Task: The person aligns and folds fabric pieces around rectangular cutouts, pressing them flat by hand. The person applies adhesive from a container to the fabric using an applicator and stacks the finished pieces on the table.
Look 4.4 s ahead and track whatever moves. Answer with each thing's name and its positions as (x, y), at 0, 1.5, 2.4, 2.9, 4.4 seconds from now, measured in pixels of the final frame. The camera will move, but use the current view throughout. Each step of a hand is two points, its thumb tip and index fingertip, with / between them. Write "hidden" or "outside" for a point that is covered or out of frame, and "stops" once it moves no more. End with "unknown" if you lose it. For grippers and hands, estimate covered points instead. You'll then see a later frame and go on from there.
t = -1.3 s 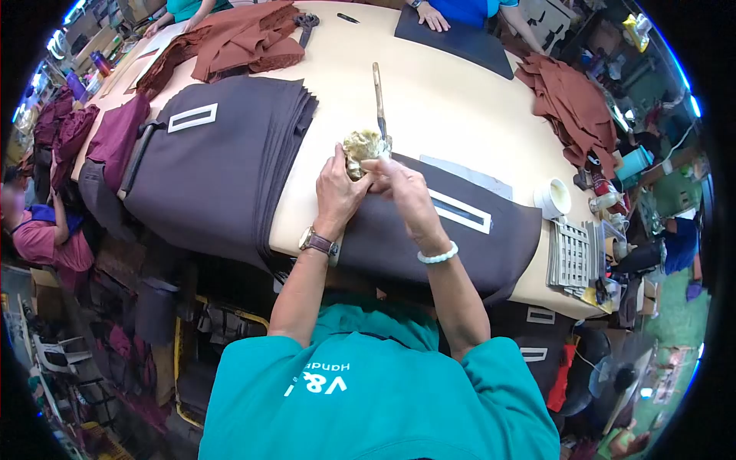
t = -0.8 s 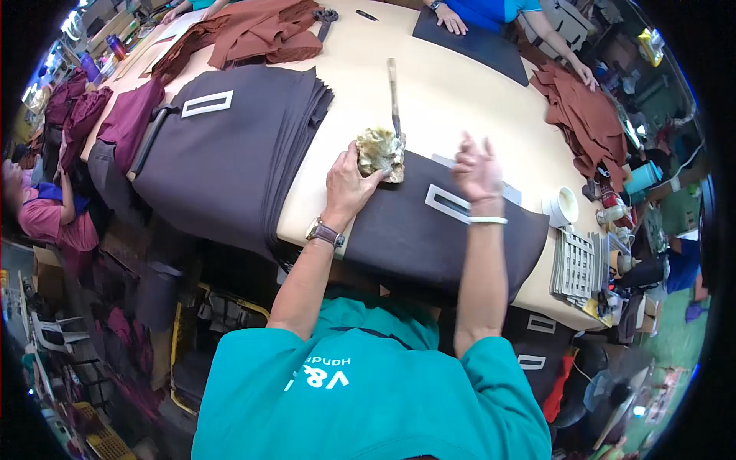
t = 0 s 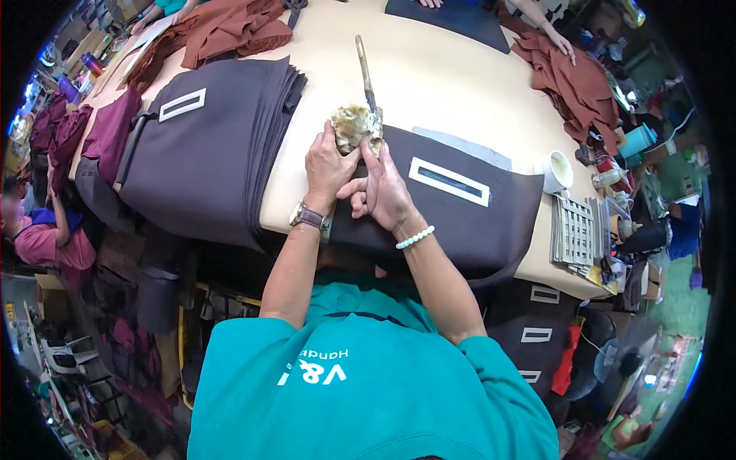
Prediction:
glue-crusted holder with brush: (358, 128) (352, 126) (530, 89) (594, 170) (581, 179)
left hand: (365, 147)/(329, 121) (366, 149)/(316, 114) (362, 140)/(331, 107) (347, 132)/(342, 115) (366, 149)/(362, 137)
right hand: (386, 145)/(363, 144) (342, 120)/(386, 70) (546, 96)/(599, 92) (600, 165)/(628, 173) (477, 337)/(485, 315)

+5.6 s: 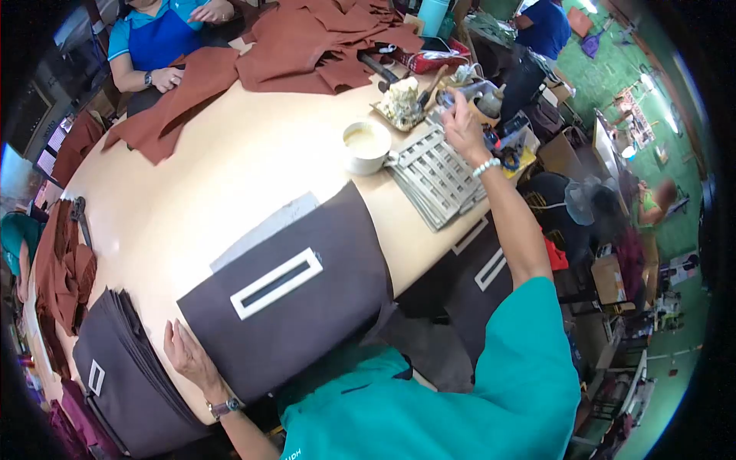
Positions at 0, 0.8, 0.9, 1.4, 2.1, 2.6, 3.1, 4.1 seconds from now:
left hand: (181, 331)/(174, 321) (180, 327)/(174, 320) (181, 327)/(174, 320) (181, 328)/(175, 321) (182, 330)/(172, 319) (173, 345)/(167, 343) (237, 388)/(216, 389) (220, 371)/(198, 366)
right hand: (446, 110)/(448, 92) (447, 85)/(470, 66) (443, 86)/(465, 66) (447, 75)/(473, 70) (433, 81)/(465, 55) (354, 251)/(352, 202) (400, 295)/(429, 259) (484, 58)/(486, 39)

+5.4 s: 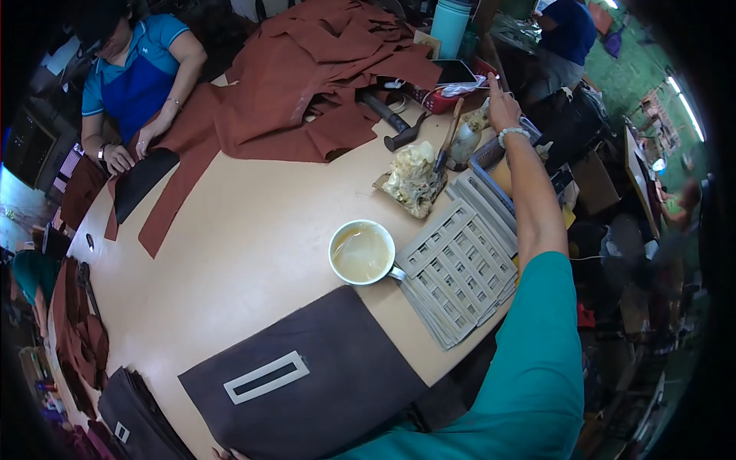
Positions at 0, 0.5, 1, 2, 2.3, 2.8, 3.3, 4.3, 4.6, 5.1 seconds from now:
dark fabric piece with white rectangular cutout: (301, 389) (303, 397) (307, 385) (296, 399) (246, 314) (160, 288) (269, 367) (259, 324) (256, 328) (252, 356)
left hand: (234, 450)/(213, 449) (236, 451)/(215, 450) (234, 452)/(215, 446) (175, 433)/(167, 419) (88, 323)/(82, 310) (133, 422)/(118, 403) outside/(211, 441) (158, 360)/(151, 347) (158, 366)/(141, 353) (278, 456)/(252, 436)
right hand: (494, 98)/(490, 72) (493, 97)/(494, 70) (498, 276)/(559, 233) (362, 359)/(374, 305) (216, 143)/(239, 102) (238, 294)/(253, 210) (366, 386)/(386, 344) (260, 246)/(256, 198) (253, 245)/(252, 201) (277, 459)/(267, 429)

